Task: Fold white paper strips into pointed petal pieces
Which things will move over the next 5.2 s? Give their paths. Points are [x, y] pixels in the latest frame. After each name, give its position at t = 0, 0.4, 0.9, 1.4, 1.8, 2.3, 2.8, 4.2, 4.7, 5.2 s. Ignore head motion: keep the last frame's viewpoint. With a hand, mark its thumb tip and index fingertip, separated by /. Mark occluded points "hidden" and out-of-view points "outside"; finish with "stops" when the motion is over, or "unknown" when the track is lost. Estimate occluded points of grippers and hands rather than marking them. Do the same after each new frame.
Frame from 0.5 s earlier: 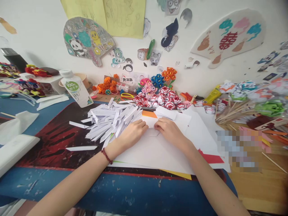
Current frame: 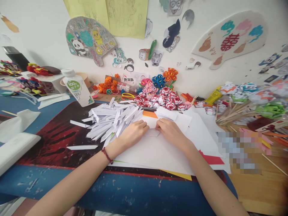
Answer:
right hand: [160, 127]/[159, 131] [158, 128]/[158, 133] [158, 130]/[158, 135] [158, 130]/[158, 136] [157, 131]/[157, 136] [157, 131]/[157, 136] [160, 133]/[156, 136] [159, 130]/[156, 131] [158, 132]/[155, 132] [155, 133]/[156, 133]

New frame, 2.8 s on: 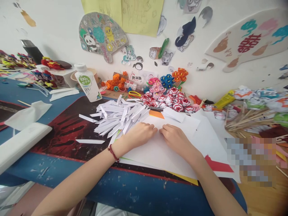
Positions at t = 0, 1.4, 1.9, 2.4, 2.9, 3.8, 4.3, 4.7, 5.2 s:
white paper piece: [158, 130] [156, 130] [156, 128] [157, 132] [159, 130] [159, 127] [163, 119] [160, 124] [159, 128]
left hand: [151, 132]/[151, 134] [149, 129]/[147, 131] [152, 131]/[150, 128] [153, 132]/[152, 132] [151, 128]/[152, 131] [150, 125]/[153, 129] [160, 130]/[155, 131] [154, 127]/[147, 131] [154, 129]/[151, 131]
right hand: [167, 133]/[163, 136] [165, 131]/[162, 131] [164, 133]/[162, 132] [161, 133]/[162, 134] [165, 132]/[164, 133] [169, 128]/[167, 129] [163, 125]/[162, 125] [167, 123]/[166, 122] [162, 134]/[165, 134]

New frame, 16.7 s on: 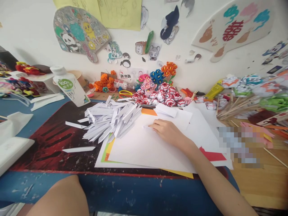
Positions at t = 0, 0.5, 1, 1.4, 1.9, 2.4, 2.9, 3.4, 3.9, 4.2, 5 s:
white paper piece: [149, 127] [149, 127] [151, 125] [154, 123] [153, 121] [151, 121] [153, 125] [156, 124] hidden hidden hidden
right hand: [156, 128]/[150, 129] [155, 128]/[150, 129] [156, 127]/[152, 129] [156, 125]/[156, 128] [159, 124]/[159, 130] [155, 126]/[154, 126] [156, 124]/[155, 128] [163, 118]/[161, 123] [172, 112]/[170, 109] [170, 113]/[170, 109] [173, 112]/[172, 107]

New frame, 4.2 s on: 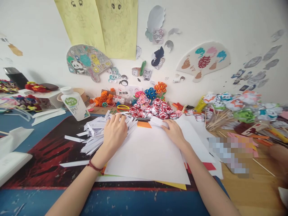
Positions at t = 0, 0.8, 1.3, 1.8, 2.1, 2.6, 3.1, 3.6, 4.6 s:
white paper strip: hidden [158, 121] [160, 120] [159, 118] [143, 128] [140, 128] [144, 136] [145, 143] [147, 144]
left hand: [125, 123]/[126, 119] [124, 124]/[127, 122] [126, 125]/[128, 124] [134, 128]/[135, 127] [144, 131]/[144, 130] [143, 130]/[143, 131] [146, 135]/[139, 142] [146, 133]/[146, 139] [146, 133]/[146, 140]
right hand: [163, 125]/[163, 121] [166, 124]/[165, 120] [166, 123]/[165, 120] [163, 120]/[162, 118] [150, 130]/[148, 125] [145, 136]/[144, 132] [149, 132]/[148, 130] [149, 134]/[150, 136] [150, 133]/[150, 136]

